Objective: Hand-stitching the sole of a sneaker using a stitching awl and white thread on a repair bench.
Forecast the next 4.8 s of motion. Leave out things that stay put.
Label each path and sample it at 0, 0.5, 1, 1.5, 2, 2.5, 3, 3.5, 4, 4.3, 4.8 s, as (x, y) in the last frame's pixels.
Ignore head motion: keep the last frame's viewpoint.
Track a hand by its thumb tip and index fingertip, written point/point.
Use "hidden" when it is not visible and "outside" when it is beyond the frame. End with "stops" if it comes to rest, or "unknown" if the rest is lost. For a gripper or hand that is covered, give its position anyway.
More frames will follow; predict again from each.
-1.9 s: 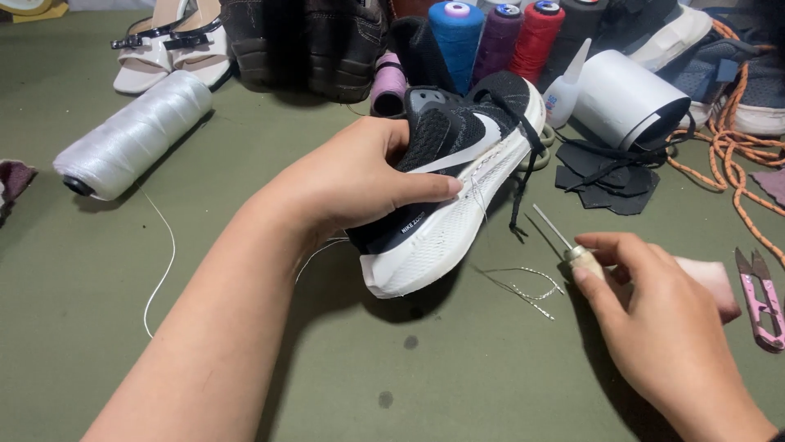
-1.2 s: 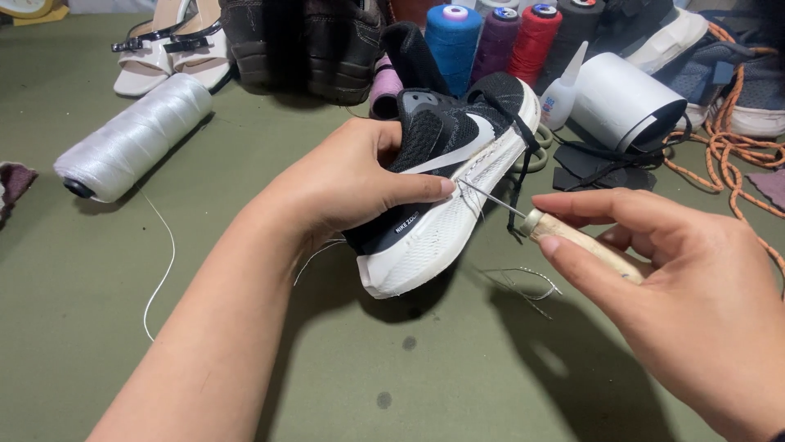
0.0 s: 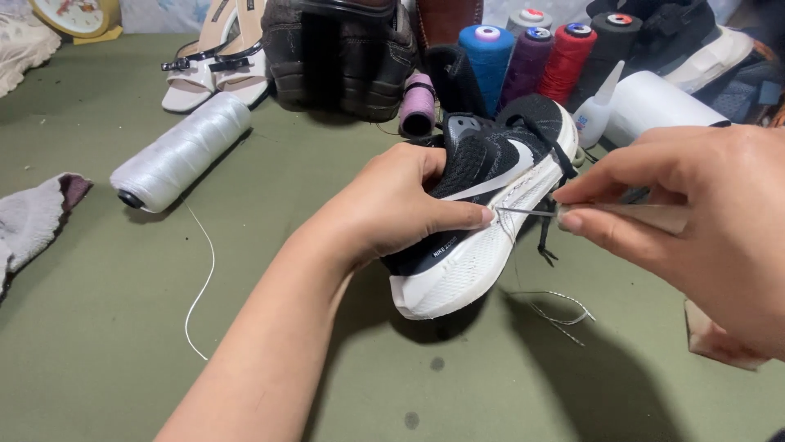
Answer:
black Nike sneaker with white sole: (485, 209) (485, 207) (486, 210) (491, 214) (492, 213) (499, 215) (499, 211) (505, 190) (521, 198) (517, 171) (520, 184)
wooden-handled stitching awl: (581, 216) (576, 215) (573, 213) (562, 236) (558, 244) (571, 268) (561, 265) (576, 287) (597, 291) (571, 275) (560, 229)
length of white stitching thread: (554, 308) (554, 308) (554, 308) (554, 308) (554, 308) (554, 308) (554, 308) (454, 220) (469, 243) (446, 204) (532, 214)
left hand: (487, 221)/(445, 210) (488, 223)/(442, 209) (488, 229)/(441, 212) (493, 235)/(475, 220) (494, 236)/(484, 219) (509, 259)/(497, 208) (508, 244)/(479, 216) (517, 267)/(525, 257) (546, 266)/(554, 300) (520, 244)/(516, 245) (509, 205)/(463, 215)
right hand: (566, 213)/(568, 209) (556, 187)/(576, 218) (552, 221)/(585, 211) (555, 248)/(584, 238) (548, 264)/(559, 238) (559, 280)/(552, 262) (557, 273)/(544, 262) (565, 291)/(558, 284) (582, 293)/(563, 311) (576, 275)/(543, 256) (566, 240)/(539, 217)

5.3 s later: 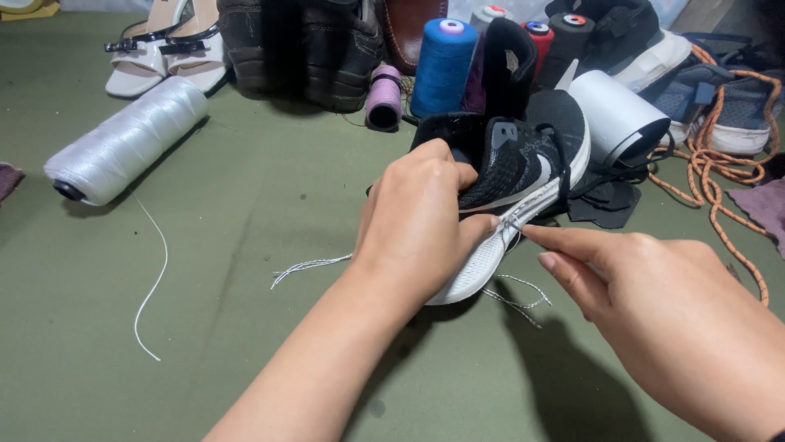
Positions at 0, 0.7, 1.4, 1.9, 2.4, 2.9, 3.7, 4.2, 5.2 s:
black Nike sneaker with white sole: (500, 190) (503, 199) (515, 205) (494, 212) stops
wooden-handled stitching awl: (540, 241) (560, 262) (585, 292) (638, 289) (613, 266) (617, 266) (598, 238) (609, 237) (629, 245)
length of white stitching thread: (509, 231) (511, 245) (527, 246) (531, 212) (525, 207) (525, 207) (525, 197) (523, 210) (525, 207)
left hand: (489, 221)/(463, 206) (493, 231)/(458, 220) (494, 231)/(455, 225) (505, 218)/(485, 224) (498, 225)/(480, 243) (497, 224)/(475, 248) (499, 225)/(475, 251) (498, 227)/(471, 254) (499, 226)/(470, 258)
right hand: (551, 258)/(531, 238) (573, 272)/(544, 256) (602, 310)/(560, 274) (636, 287)/(606, 251) (604, 270)/(585, 243) (612, 270)/(588, 242) (590, 243)/(573, 224) (608, 243)/(579, 229) (642, 234)/(600, 224)

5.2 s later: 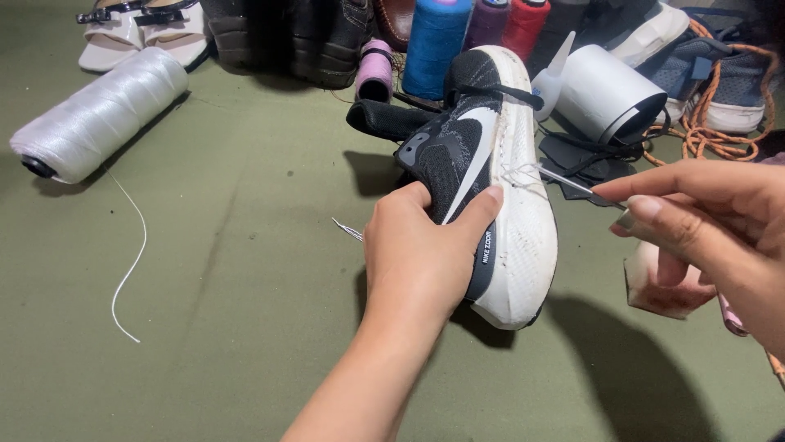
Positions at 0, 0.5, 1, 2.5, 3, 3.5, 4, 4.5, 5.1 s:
black Nike sneaker with white sole: (485, 182) (486, 181) (485, 181) (487, 184) (485, 183) (468, 184) (492, 186) stops
wooden-handled stitching awl: (628, 214) (656, 207) (585, 157) (588, 159) (591, 148) (575, 141) (627, 205) (603, 226) (588, 222)
length of white stitching thread: (522, 174) (523, 175) (519, 180) (516, 181) (517, 173) (506, 171) (508, 180) (499, 171) (498, 171)
left hand: (496, 195)/(466, 229) (496, 195)/(464, 232) (500, 191)/(460, 234) (502, 192)/(458, 237) (502, 192)/(457, 240) (465, 175)/(435, 240) (520, 188)/(485, 173) (483, 172)/(485, 177) (484, 164)/(488, 164)
right hand: (643, 201)/(598, 193) (677, 193)/(630, 183) (540, 154)/(544, 181) (535, 170)/(541, 172) (528, 149)/(553, 190) (518, 136)/(511, 175) (626, 203)/(613, 198) (592, 225)/(578, 221) (578, 223)/(563, 222)

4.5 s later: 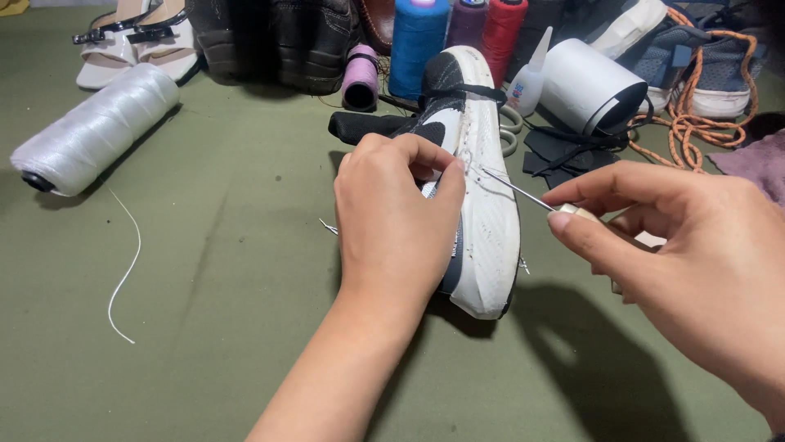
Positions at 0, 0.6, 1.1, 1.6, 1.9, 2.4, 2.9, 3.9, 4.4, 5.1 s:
wooden-handled stitching awl: (568, 214) (553, 210) (548, 207) (562, 203) (555, 208) (556, 206) (554, 219) (556, 201) stops
left hand: (453, 167)/(455, 172) (454, 160)/(458, 159) (469, 155)/(454, 167) (449, 162)/(454, 160) (451, 162)/(457, 160) (453, 165)/(456, 164) (451, 165)/(455, 163) (472, 168)/(470, 166) (462, 167)/(465, 164) (457, 165)/(463, 160)
right hand: (557, 213)/(545, 209) (543, 211)/(531, 211) (536, 211)/(525, 206) (552, 201)/(540, 196) (545, 205)/(533, 201) (546, 205)/(533, 202) (542, 219)/(532, 219) (546, 205)/(532, 199) (548, 203)/(533, 200) (549, 206)/(539, 200)

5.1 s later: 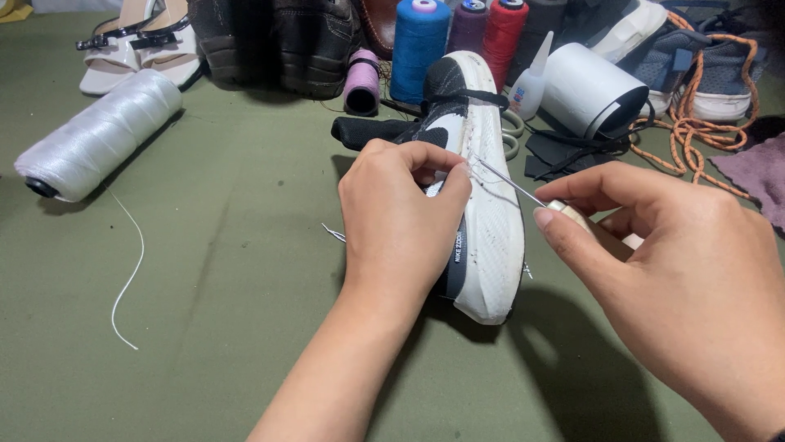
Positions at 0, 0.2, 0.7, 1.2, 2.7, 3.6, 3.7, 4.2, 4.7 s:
wooden-handled stitching awl: (561, 211) (560, 212) (557, 222) (546, 214) (560, 205) (558, 202) (559, 200) (725, 230) (576, 185)
left hand: (459, 170)/(464, 166) (458, 169)/(465, 166) (456, 170)/(464, 167) (459, 164)/(463, 152) (453, 172)/(458, 171) (453, 170)/(459, 167) (454, 170)/(459, 167) (454, 171)/(459, 167) (385, 188)/(379, 181)
right hand: (551, 212)/(541, 206) (550, 213)/(540, 207) (544, 221)/(537, 218) (537, 218)/(526, 217) (545, 204)/(545, 218) (547, 202)/(542, 208) (547, 200)/(540, 206) (748, 114)/(741, 130) (533, 199)/(520, 185)

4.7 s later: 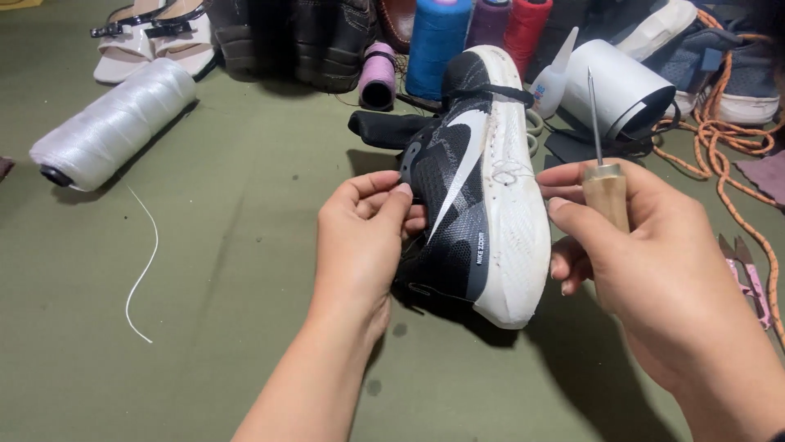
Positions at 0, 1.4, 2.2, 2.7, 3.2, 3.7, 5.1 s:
black Nike sneaker with white sole: (473, 187) (489, 192) (495, 194) (493, 194) (491, 195) (489, 202) (436, 205)
wooden-handled stitching awl: (605, 190) (632, 196) (626, 175) (600, 187) (587, 189) (691, 220) (634, 279)
length of white stitching thread: (508, 174) (524, 187) (535, 183) (531, 193) (530, 201) (525, 205) (515, 245)
left hand: (402, 187)/(396, 180) (479, 232)/(503, 207) (441, 210)/(442, 194) (445, 214)/(442, 199) (448, 225)/(458, 187) (345, 276)/(356, 320) (437, 220)/(416, 214)
right hand: (558, 204)/(544, 188) (568, 196)/(568, 216) (553, 181)/(558, 198) (552, 197)/(568, 230) (554, 206)/(587, 249) (623, 208)/(632, 229) (585, 275)/(568, 265)

